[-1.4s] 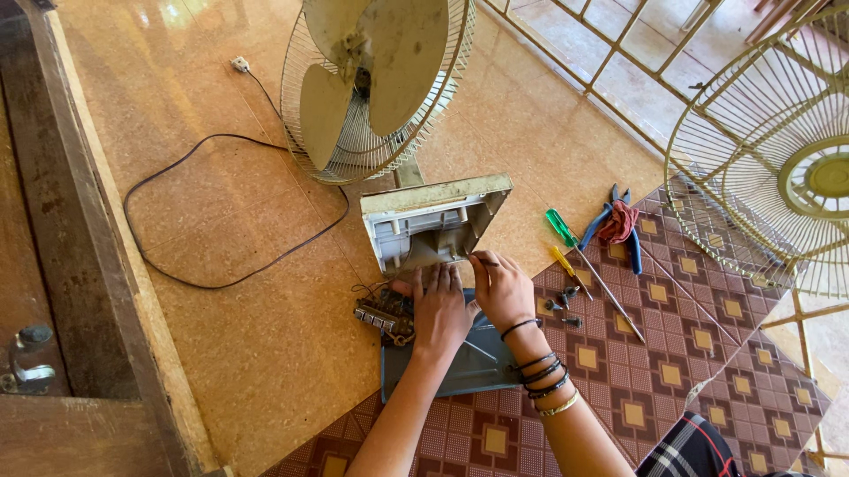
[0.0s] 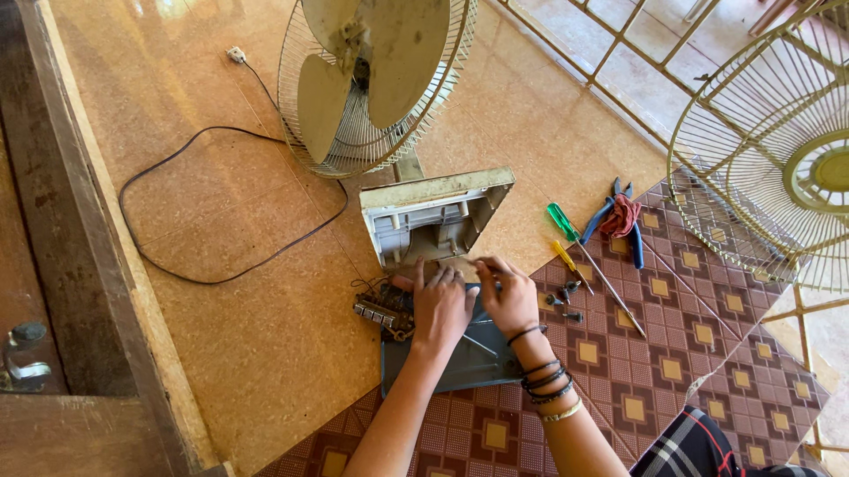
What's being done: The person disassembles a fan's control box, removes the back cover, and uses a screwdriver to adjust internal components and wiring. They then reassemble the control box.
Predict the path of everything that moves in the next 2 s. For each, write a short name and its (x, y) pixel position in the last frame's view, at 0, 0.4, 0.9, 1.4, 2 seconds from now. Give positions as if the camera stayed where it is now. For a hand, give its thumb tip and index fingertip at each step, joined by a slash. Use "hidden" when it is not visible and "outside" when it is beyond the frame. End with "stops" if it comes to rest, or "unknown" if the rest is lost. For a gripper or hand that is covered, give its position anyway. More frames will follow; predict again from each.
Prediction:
thin black wire sleeve with pale tip: (471, 262) (479, 269) (492, 273) (534, 266) (534, 279)
left hand: (474, 289)/(457, 274) (478, 298)/(480, 287) (481, 296)/(487, 283) (486, 302)/(484, 299) (496, 300)/(491, 293)
right hand: (483, 266)/(478, 263) (494, 298)/(490, 281) (512, 299)/(502, 289) (503, 312)/(525, 278) (520, 311)/(533, 283)

